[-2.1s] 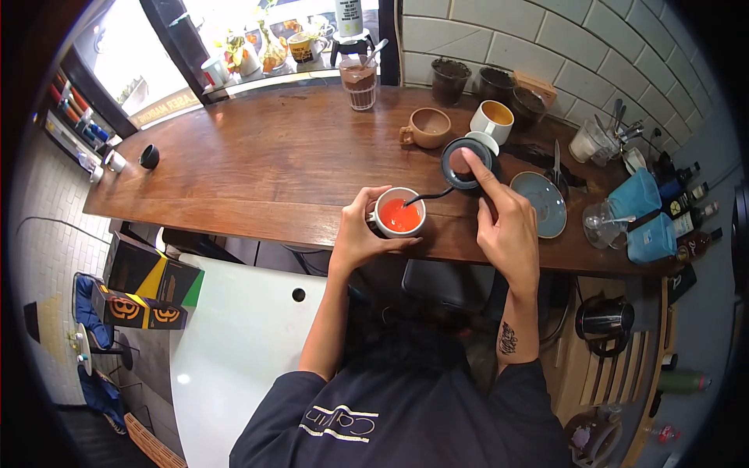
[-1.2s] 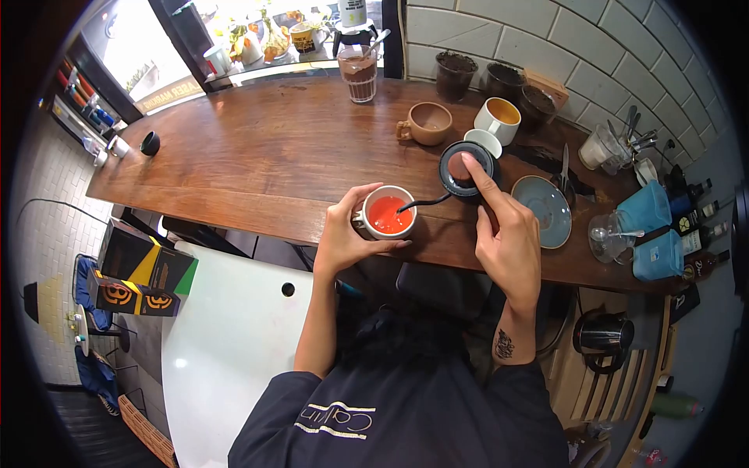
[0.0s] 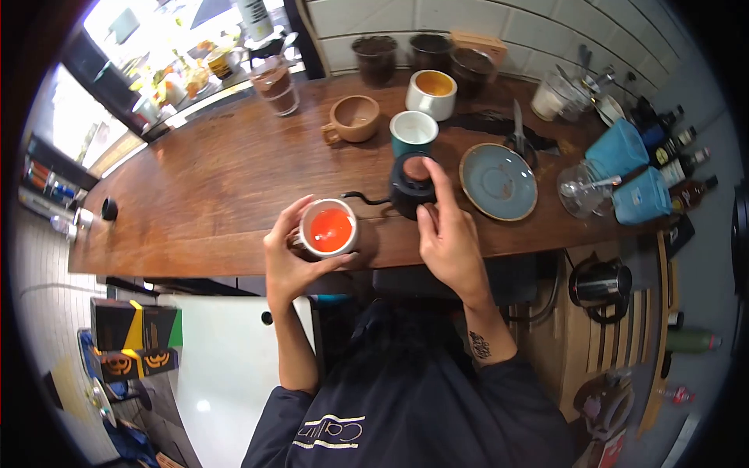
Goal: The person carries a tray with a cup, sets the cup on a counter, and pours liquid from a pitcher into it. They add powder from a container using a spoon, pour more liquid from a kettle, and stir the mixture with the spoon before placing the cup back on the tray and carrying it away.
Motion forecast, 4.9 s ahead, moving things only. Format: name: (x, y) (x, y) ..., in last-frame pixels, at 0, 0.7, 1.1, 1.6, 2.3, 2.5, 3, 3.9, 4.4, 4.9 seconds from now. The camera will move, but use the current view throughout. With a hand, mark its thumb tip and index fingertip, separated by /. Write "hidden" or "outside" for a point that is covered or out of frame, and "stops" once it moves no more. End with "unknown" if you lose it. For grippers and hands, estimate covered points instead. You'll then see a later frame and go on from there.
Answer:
white ceramic cup: (329, 228) (345, 226) (345, 225) (342, 225) stops
metal spoon: (594, 185) (588, 185) (603, 182) (490, 186) (343, 217) (336, 223) (336, 226) (343, 226) (337, 215) (333, 221)
left hand: (350, 253)/(312, 195) (364, 247)/(325, 192) (367, 246)/(328, 193) (363, 246)/(327, 194) (361, 249)/(325, 195) stops
right hand: (424, 204)/(435, 159) (614, 172)/(619, 178) (622, 168)/(623, 171) (564, 188)/(559, 181) (364, 204)/(365, 202) (354, 213)/(354, 209) (356, 208)/(357, 207) (360, 195)/(363, 198) (354, 189)/(359, 193) (349, 193)/(354, 200)

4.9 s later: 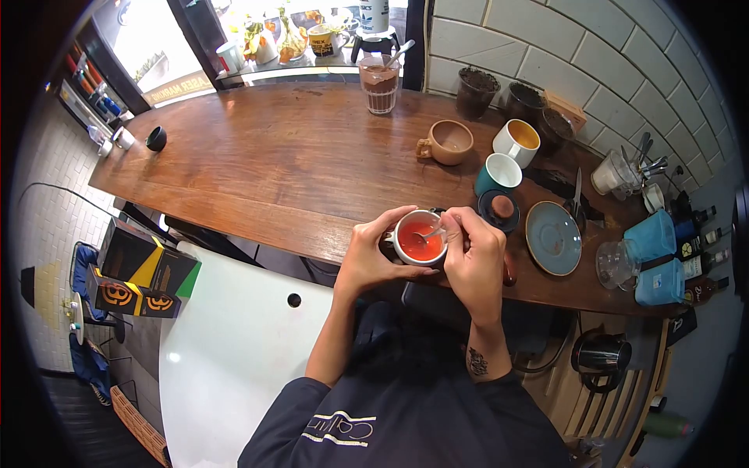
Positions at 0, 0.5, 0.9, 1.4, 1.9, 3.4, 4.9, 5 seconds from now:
right hand: (453, 212)/(451, 219) (462, 213)/(460, 220) (461, 212)/(461, 218) (461, 205)/(460, 210) (462, 214)/(459, 220) (465, 212)/(463, 220) stops

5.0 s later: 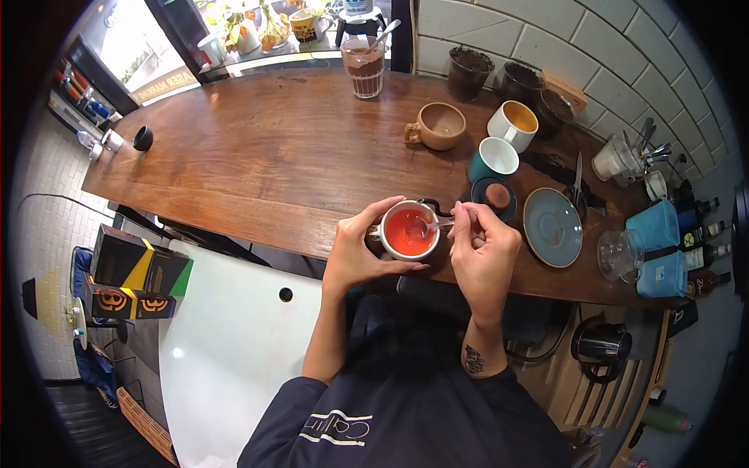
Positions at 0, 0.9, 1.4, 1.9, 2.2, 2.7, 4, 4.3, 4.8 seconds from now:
metal spoon: (439, 226) (432, 229) (435, 240) (436, 251) (435, 236) (455, 238) (576, 258) (566, 251) (561, 247)
right hand: (458, 205)/(458, 211) (448, 228)/(450, 222) (457, 238)/(458, 234) (458, 245)/(455, 244) (456, 238)/(452, 236) (485, 253)/(480, 245) (596, 282)/(590, 272) (587, 273)/(582, 263) (577, 265)/(576, 258)

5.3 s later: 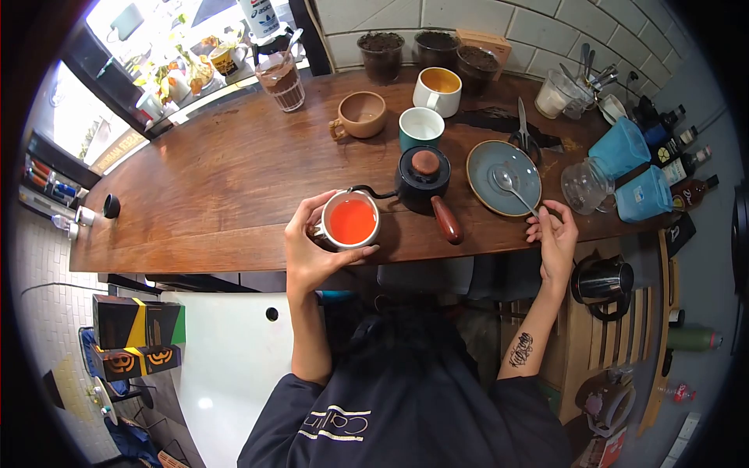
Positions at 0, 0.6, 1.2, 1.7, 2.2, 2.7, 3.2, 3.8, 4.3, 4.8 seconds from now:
white ceramic cup: (350, 220) (345, 220) (334, 217) stops
round dark brown serving tray: (567, 445) (567, 445) (567, 445) (567, 445) (567, 445) (567, 445) (567, 445) (557, 440) (549, 448) (524, 445)
left hand: (374, 243)/(338, 189) (370, 242)/(332, 188) (358, 240)/(314, 182) (360, 251)/(306, 189) (306, 352)/(293, 339) (445, 397)/(445, 393) (545, 405)/(540, 409) (555, 435)/(548, 430) (551, 447)/(543, 443) (513, 444)/(509, 443)
right hand: (542, 206)/(542, 201) (512, 214)/(516, 201) (444, 229)/(460, 183) (441, 233)/(465, 191) (440, 316)/(459, 291) (484, 400)/(481, 402) (558, 423)/(554, 424) outside outside/(542, 467) (555, 443)/(551, 440)

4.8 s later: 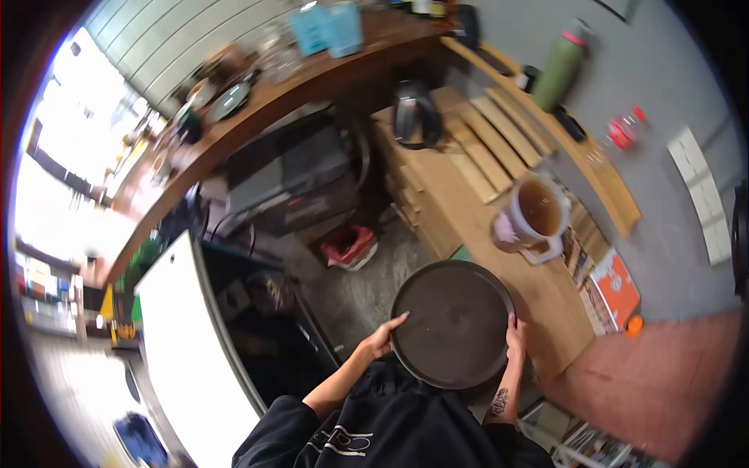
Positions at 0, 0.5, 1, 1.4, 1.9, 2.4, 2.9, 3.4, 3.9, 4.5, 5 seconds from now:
white ceramic cup: (161, 167) (161, 167) (161, 167) (161, 167) (161, 166) (156, 186) (166, 271) (184, 325) (212, 371) (266, 437) outside
round dark brown serving tray: (453, 324) (269, 327) (188, 306) (187, 290) (190, 272) (188, 263) (180, 282) (189, 327) (207, 373) (259, 440) outside
left hand: (403, 313)/(415, 320) (249, 373)/(255, 356) (196, 376)/(191, 352) (194, 358)/(189, 335) (192, 337)/(189, 317) (190, 327)/(189, 306) (191, 343)/(186, 322) (218, 388)/(206, 367) (256, 430)/(238, 414) outside/(317, 467) outside
right hand: (511, 310)/(510, 313) (295, 246)/(303, 258) (154, 200)/(157, 185) (147, 198)/(157, 179) (152, 175)/(159, 186) (154, 193)/(163, 201) (170, 268)/(181, 273) (188, 320)/(200, 321) (156, 314)/(161, 314) (202, 405)/(214, 404) outside

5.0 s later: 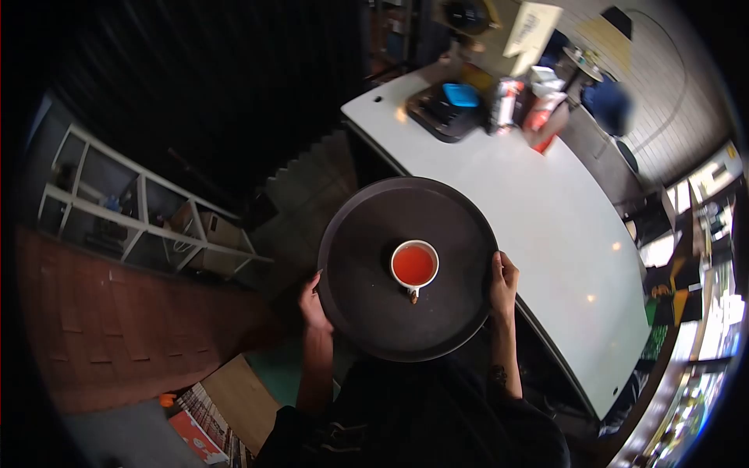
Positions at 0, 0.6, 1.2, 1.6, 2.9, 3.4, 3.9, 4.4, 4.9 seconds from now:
white ceramic cup: (414, 264) (301, 157) (293, 86) (320, 52) (459, 18) (509, 31) (558, 47) (594, 69) (631, 110)
round dark brown serving tray: (407, 269) (300, 161) (292, 88) (319, 56) (458, 18) (507, 32) (557, 48) (593, 70) (629, 108)
left hand: (317, 272)/(333, 261) (248, 178)/(255, 175) (258, 85)/(261, 92) (296, 47)/(302, 52) (449, 6)/(452, 12) (492, 21)/(493, 25) (547, 36)/(548, 44) (594, 61)/(592, 70) (629, 100)/(627, 108)
right hand: (497, 250)/(486, 258) (364, 126)/(365, 139) (344, 80)/(345, 90) (356, 55)/(355, 61) (479, 30)/(477, 33) (530, 41)/(529, 45) (573, 57)/(574, 61) (599, 77)/(601, 80) (637, 115)/(637, 120)

